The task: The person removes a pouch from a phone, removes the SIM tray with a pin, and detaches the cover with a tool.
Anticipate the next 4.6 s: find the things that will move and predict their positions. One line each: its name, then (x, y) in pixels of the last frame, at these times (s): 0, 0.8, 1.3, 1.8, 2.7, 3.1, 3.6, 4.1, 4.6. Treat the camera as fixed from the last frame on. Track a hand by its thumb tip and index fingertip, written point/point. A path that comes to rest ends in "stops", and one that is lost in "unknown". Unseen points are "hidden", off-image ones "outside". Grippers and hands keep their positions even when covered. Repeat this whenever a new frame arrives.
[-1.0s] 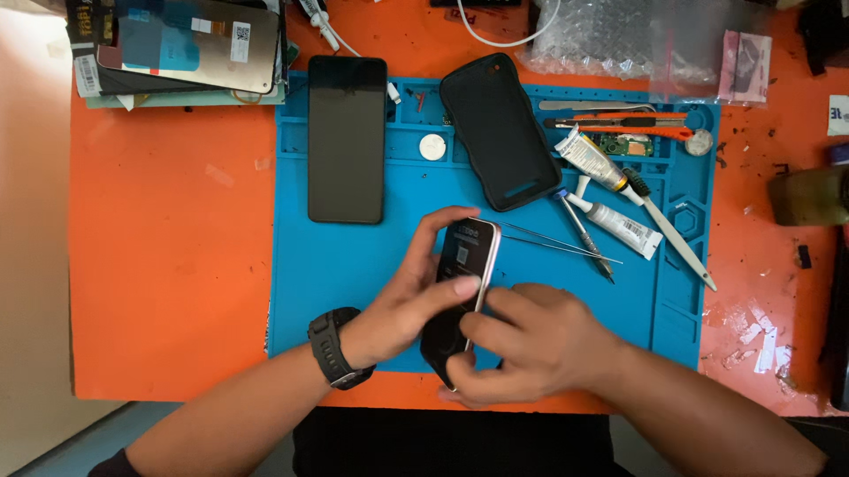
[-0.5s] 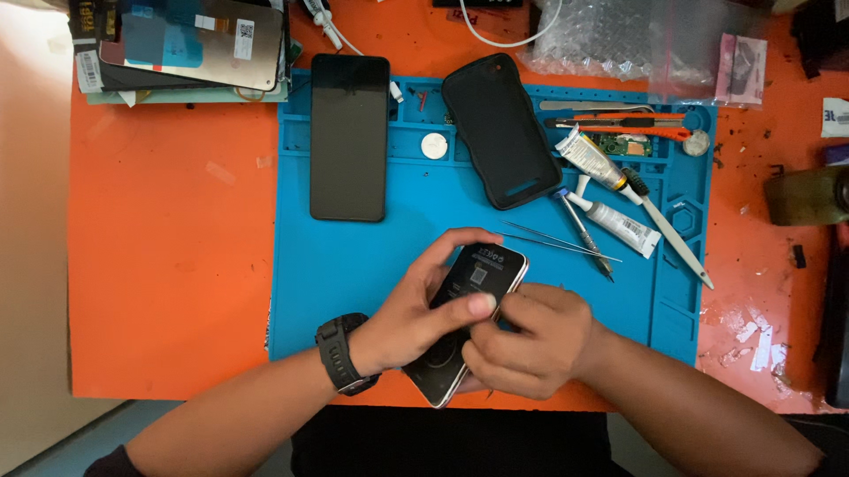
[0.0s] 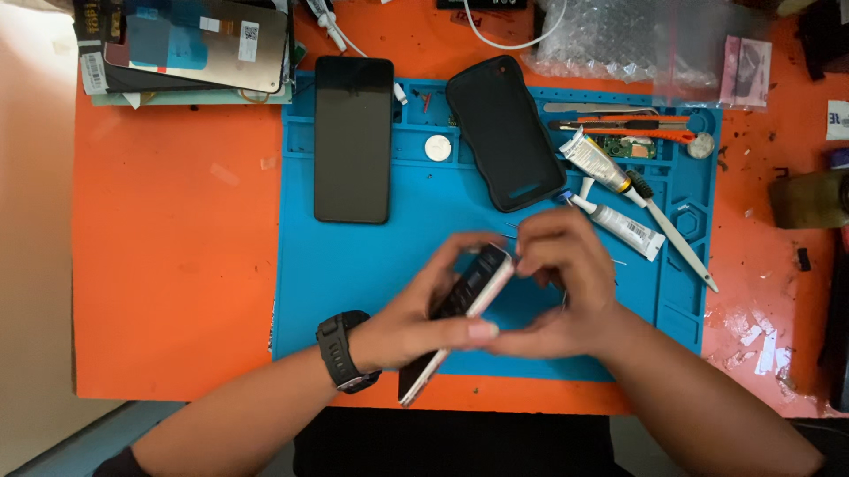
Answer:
smartphone with black screen and white frame: (455, 318) (448, 323) (435, 308) (421, 282) (421, 253) (450, 236) (448, 238) (469, 253) (457, 245)
pink phone back cover: (462, 327) (460, 334) (452, 318) (433, 288) (436, 248) (463, 240) (459, 238) (486, 252) (490, 244)
thin dark metal pry tool: (564, 291) (561, 269) (549, 245) (631, 255) (519, 308) stops
left hand: (490, 322)/(506, 242) (477, 307)/(514, 266) (466, 275)/(502, 287) (419, 228)/(503, 237) (410, 229)/(405, 174) (447, 222)/(439, 153) (451, 219)/(443, 152) (479, 261)/(480, 163) (462, 238)/(458, 157)
right hand: (473, 330)/(518, 271) (469, 341)/(516, 258) (472, 314)/(517, 266) (569, 231)/(577, 243) (460, 343)/(467, 244) (464, 330)/(469, 235) (456, 333)/(468, 236) (458, 311)/(506, 189) (469, 293)/(520, 177)

